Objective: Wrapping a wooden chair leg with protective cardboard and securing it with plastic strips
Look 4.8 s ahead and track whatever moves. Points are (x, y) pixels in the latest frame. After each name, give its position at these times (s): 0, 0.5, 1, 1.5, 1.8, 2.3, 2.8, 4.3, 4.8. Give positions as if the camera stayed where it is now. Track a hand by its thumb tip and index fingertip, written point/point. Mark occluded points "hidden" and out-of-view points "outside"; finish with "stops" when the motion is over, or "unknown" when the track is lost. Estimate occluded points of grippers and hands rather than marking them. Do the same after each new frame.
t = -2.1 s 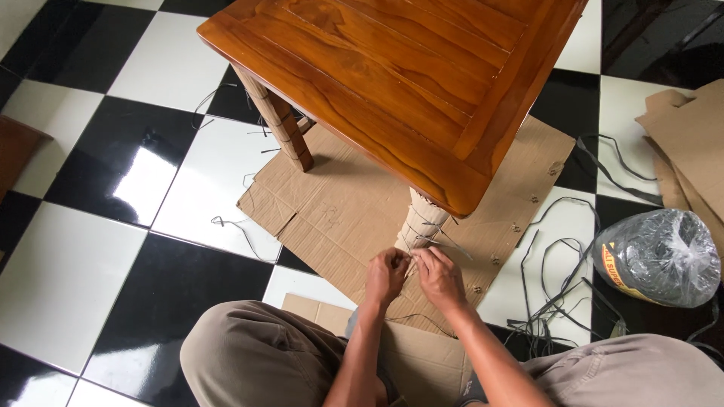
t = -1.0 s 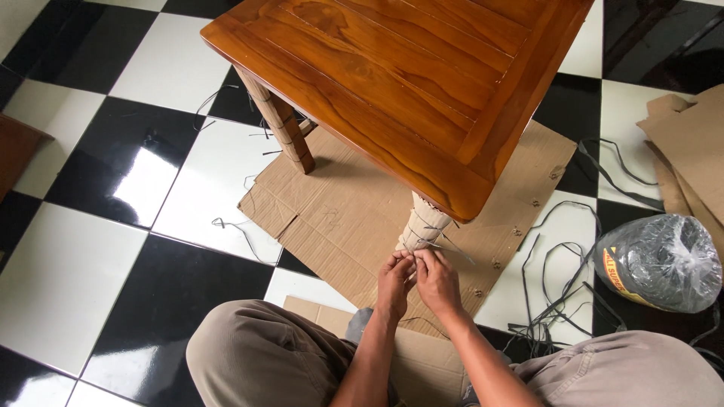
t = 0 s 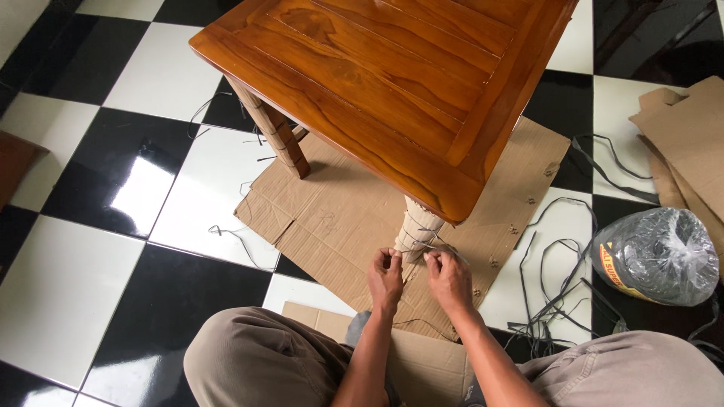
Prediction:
left hand: (397, 255)/(398, 258) (398, 242)/(399, 245) (401, 254)/(402, 257) (396, 246)/(395, 247) (397, 246)/(395, 250) (418, 265)/(416, 268) (420, 273)/(419, 273) (405, 251)/(408, 258) (411, 254)/(411, 260)
right hand: (427, 257)/(430, 258) (431, 255)/(434, 256) (429, 262)/(431, 261) (432, 253)/(430, 257) (431, 255)/(433, 260) (420, 274)/(415, 275) (414, 258)/(414, 259) stops

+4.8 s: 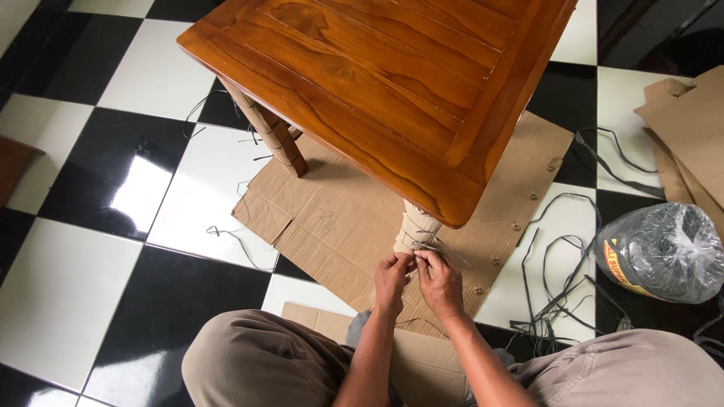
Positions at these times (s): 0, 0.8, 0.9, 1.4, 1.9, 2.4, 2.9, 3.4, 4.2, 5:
short black plastic strip: (414, 253) (413, 250) (413, 250) (413, 251) (412, 252) (414, 251) (413, 251) (416, 250) (422, 241) (422, 241)
left hand: (412, 255)/(412, 260) (412, 256)/(415, 258) (412, 256)/(415, 258) (410, 254)/(411, 260) (410, 260)/(412, 255) (411, 256)/(411, 254) (401, 252)/(405, 251) (401, 249)/(404, 250) (440, 278)/(440, 282) (500, 329)/(498, 328)
right hand: (418, 259)/(415, 256) (420, 257)/(416, 252) (420, 259)/(415, 254) (416, 259)/(415, 254) (419, 261)/(416, 256) (419, 260)/(417, 255) (424, 259)/(422, 255) (428, 261)/(427, 258) (475, 290)/(478, 292) (561, 336)/(557, 331)

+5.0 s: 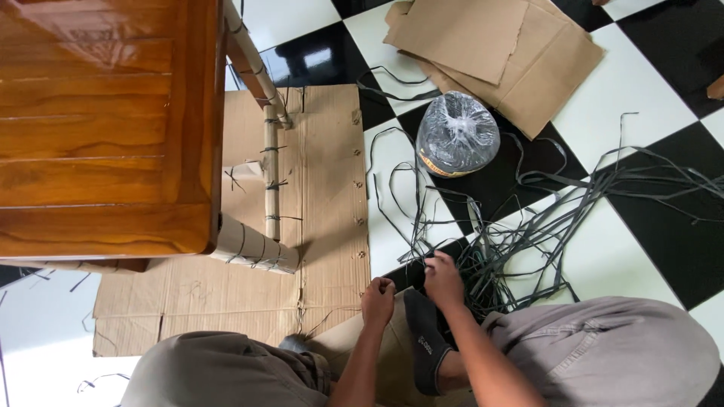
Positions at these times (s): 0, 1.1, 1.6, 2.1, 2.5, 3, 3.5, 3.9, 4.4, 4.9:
thin black plastic strip: (428, 256) (404, 260) (371, 274) (359, 279) (327, 290) (323, 256) (331, 254) (284, 266) (287, 269) (295, 283)
left hand: (392, 287)/(391, 286) (396, 262)/(399, 263) (357, 255)/(359, 265) (364, 286)/(365, 289) (337, 294)/(340, 298) (236, 268)/(243, 266) (256, 242)/(267, 246) (260, 273)/(259, 267) (275, 282)/(280, 285) (289, 288)/(287, 292)
right hand: (427, 263)/(427, 259) (410, 251)/(419, 239) (386, 286)/(386, 290) (354, 273)/(358, 269) (324, 284)/(328, 288) (302, 238)/(303, 237) (313, 230)/(318, 228) (331, 257)/(337, 255) (306, 263)/(309, 266) (305, 290)/(309, 290)

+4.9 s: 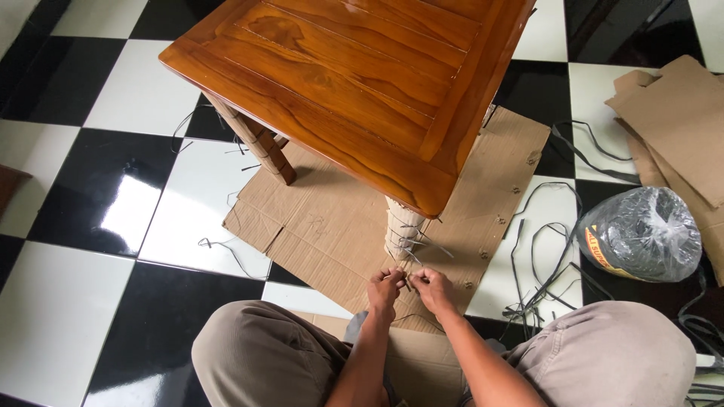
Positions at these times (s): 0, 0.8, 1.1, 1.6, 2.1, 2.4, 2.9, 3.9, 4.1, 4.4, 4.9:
right hand: (410, 279)/(412, 281) (406, 290)/(407, 290) (410, 281)/(409, 284) (411, 288)/(411, 289) (411, 281)/(415, 272) (411, 280)/(412, 272) (412, 278)/(401, 270) (409, 271)/(409, 274) stops

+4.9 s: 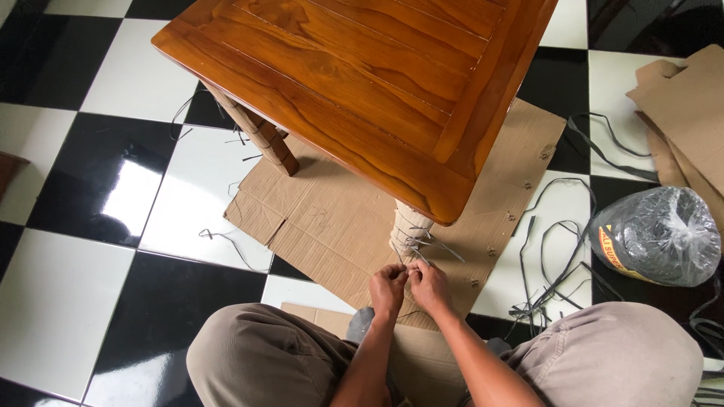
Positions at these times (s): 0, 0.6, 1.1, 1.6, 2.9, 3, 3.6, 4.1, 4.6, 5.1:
thin black plastic strip: (407, 263) (406, 258) (411, 250) (406, 253) (411, 248) (410, 249) (408, 260) (411, 262) (411, 263) (406, 259)
left hand: (407, 275)/(405, 270) (397, 264)/(396, 263) (392, 250)/(394, 254) (395, 255)/(395, 262) (389, 251)/(390, 253) (392, 253)/(390, 256) (410, 269)/(414, 274) (413, 275)/(415, 277) (407, 282)/(409, 276) (396, 277)/(399, 267)
right hand: (414, 274)/(409, 270) (418, 264)/(416, 264) (425, 253)/(429, 262) (418, 268)/(411, 262) (425, 258)/(419, 257) (428, 259)/(422, 258) (408, 280)/(407, 285) (410, 264)/(415, 262) (415, 263)/(413, 261) (415, 265)/(401, 258)

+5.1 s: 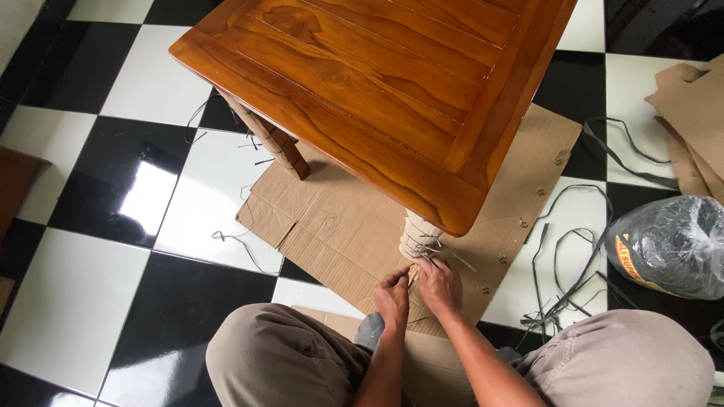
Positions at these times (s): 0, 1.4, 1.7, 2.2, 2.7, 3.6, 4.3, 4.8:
left hand: (406, 281)/(408, 271) (413, 261)/(414, 263) (415, 260)/(414, 264) (415, 262)/(415, 268) (416, 266)/(415, 258) (414, 262)/(415, 264) (414, 258)/(411, 259) (408, 258)/(409, 262)
right hand: (424, 269)/(411, 262) (425, 261)/(429, 261) (422, 262)/(418, 259) (423, 265)/(415, 259) (422, 265)/(414, 260) (423, 265)/(418, 261) (428, 260)/(429, 259) (421, 264)/(416, 259)

